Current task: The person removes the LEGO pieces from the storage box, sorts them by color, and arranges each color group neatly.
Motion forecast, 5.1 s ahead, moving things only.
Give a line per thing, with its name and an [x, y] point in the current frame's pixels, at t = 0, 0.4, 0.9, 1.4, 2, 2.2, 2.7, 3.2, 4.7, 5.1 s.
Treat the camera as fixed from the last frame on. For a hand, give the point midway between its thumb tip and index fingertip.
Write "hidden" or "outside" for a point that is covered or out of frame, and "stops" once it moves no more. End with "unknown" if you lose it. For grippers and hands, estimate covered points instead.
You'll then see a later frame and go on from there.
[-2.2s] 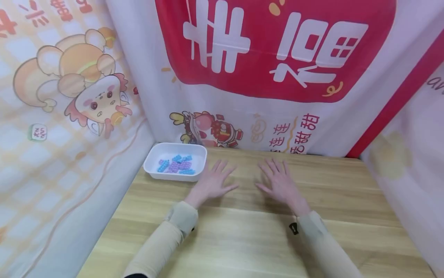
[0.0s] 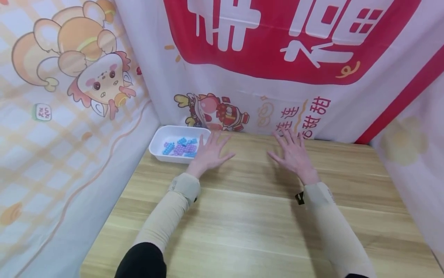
white plastic storage box: [180, 144] [180, 144] [180, 144] [180, 144] [180, 144] [180, 144] [181, 145] [181, 145] [194, 160] [197, 164]
left hand: [229, 144] [217, 140] [183, 133] [166, 144] [158, 147] [158, 147] unknown
right hand: [267, 141] [267, 141] [272, 146] [274, 155] [264, 163] [261, 164] [267, 168] [270, 172] [268, 173] [263, 173]

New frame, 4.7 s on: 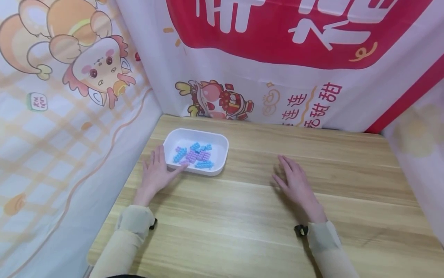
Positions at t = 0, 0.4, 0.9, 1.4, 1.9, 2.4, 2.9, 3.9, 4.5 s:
white plastic storage box: [196, 151] [199, 155] [202, 158] [203, 161] [202, 161] [204, 161] [208, 165] stops
left hand: [170, 154] [174, 158] [176, 162] [177, 165] [175, 160] [176, 161] [181, 164] [182, 169] [181, 170]
right hand: [273, 165] [268, 165] [263, 163] [258, 162] [253, 163] [247, 164] [240, 165] [197, 171] [195, 172]

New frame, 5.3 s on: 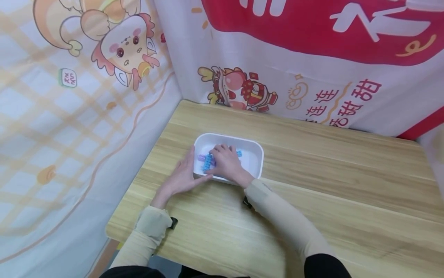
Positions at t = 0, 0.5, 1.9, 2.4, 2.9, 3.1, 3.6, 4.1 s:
long blue LEGO piece with pegs: [208, 162] [208, 162] [222, 157] [240, 155] [269, 155] [279, 156] [297, 159] [303, 162]
right hand: [204, 163] [203, 163] [216, 157] [233, 156] [261, 155] [272, 155] [291, 158] [297, 160]

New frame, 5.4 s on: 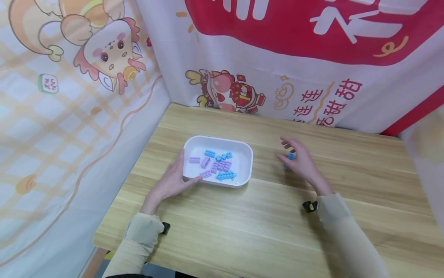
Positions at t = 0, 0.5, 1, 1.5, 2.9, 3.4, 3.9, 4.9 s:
short blue LEGO brick: [210, 154] [210, 154] [210, 154] [210, 154] [210, 154] [211, 156] [212, 159] [220, 159]
right hand: [275, 146] [258, 143] [236, 145] [227, 151] [207, 152] [205, 156] [207, 160] [213, 161]

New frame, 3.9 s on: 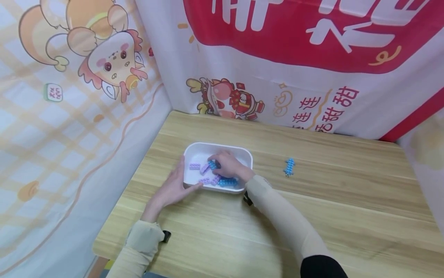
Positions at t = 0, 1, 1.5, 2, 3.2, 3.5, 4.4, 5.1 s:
short blue LEGO brick: [212, 164] [220, 165] [235, 160] [257, 161] [303, 170] [303, 170] hidden [301, 171]
right hand: [207, 166] [214, 167] [230, 160] [252, 161] [298, 169] [298, 169] [276, 159] [232, 181]

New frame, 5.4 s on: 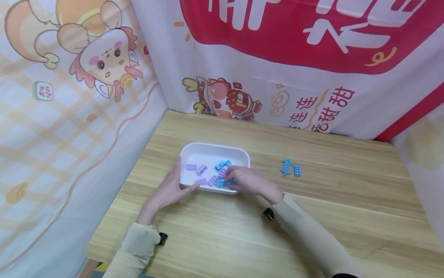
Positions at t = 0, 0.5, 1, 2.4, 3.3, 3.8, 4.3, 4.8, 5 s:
long blue LEGO piece with pegs: [224, 183] [220, 182] [220, 182] [224, 170] [276, 167] [303, 174] [310, 178] stops
right hand: [223, 185] [216, 181] [215, 182] [218, 171] [270, 166] [297, 171] [304, 176] [304, 171] [304, 164]

